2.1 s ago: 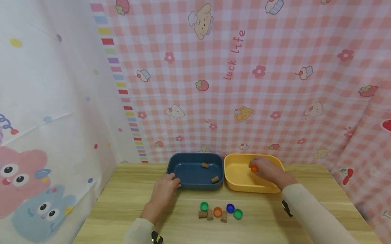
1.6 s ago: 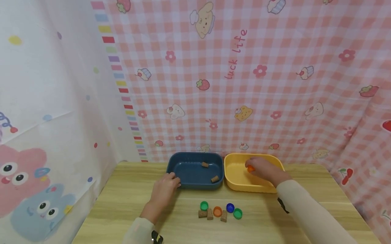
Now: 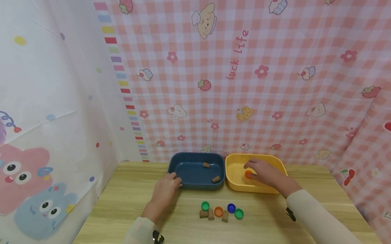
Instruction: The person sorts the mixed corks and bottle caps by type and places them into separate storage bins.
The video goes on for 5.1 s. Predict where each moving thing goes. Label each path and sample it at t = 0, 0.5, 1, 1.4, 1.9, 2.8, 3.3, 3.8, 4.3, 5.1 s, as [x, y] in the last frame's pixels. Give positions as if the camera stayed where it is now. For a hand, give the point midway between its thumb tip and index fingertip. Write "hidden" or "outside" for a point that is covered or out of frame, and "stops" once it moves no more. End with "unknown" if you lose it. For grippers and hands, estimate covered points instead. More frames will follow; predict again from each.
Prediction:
right hand: [243, 171] [244, 175] [244, 185] [244, 195] [239, 208] [234, 211] [234, 210] [234, 209] [235, 208] [238, 209]

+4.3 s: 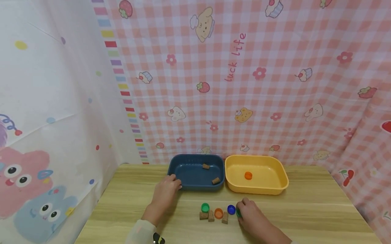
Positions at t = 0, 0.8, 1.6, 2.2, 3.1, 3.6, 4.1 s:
green bottle cap: [239, 213] [242, 214] [249, 201] [250, 188] [256, 174] stops
right hand: [235, 209] [238, 210] [243, 198] [245, 187] [249, 174] [251, 172] [252, 171]

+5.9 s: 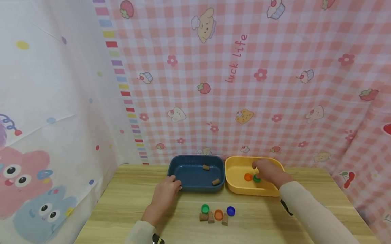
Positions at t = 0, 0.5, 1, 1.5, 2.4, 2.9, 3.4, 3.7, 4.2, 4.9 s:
right hand: [251, 172] [249, 171] [248, 170] [247, 173] [241, 186] [237, 192] [230, 201] [227, 206] [224, 209] [225, 209]

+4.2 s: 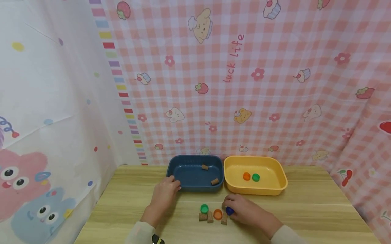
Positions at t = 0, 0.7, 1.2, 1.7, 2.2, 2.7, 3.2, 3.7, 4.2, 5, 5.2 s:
blue bottle cap: [230, 211] [229, 211] [229, 211] [229, 211] [230, 212] [232, 205] [235, 195] [236, 182] [237, 176] [240, 174] [241, 175]
right hand: [223, 208] [224, 209] [224, 209] [224, 209] [224, 210] [227, 203] [229, 194] [230, 181] [232, 177] [234, 174] [236, 175]

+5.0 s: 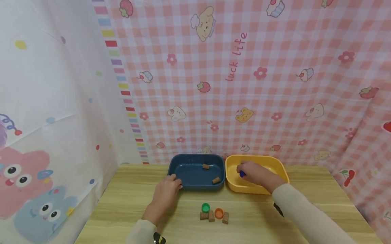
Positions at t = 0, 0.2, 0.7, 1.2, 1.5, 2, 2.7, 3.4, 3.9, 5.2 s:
right hand: [236, 173] [237, 174] [237, 174] [238, 172] [238, 173] [237, 173] [235, 172] [237, 176] [235, 184] [221, 211]

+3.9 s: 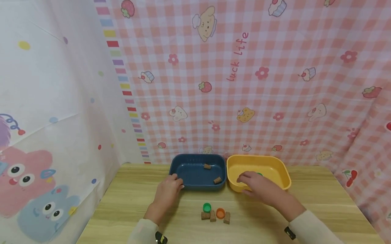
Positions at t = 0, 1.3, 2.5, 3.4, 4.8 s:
brown cork: [227, 218] [227, 218] [227, 217] [231, 215] [230, 206]
right hand: [237, 184] [222, 211] [224, 214] [226, 211] [224, 202]

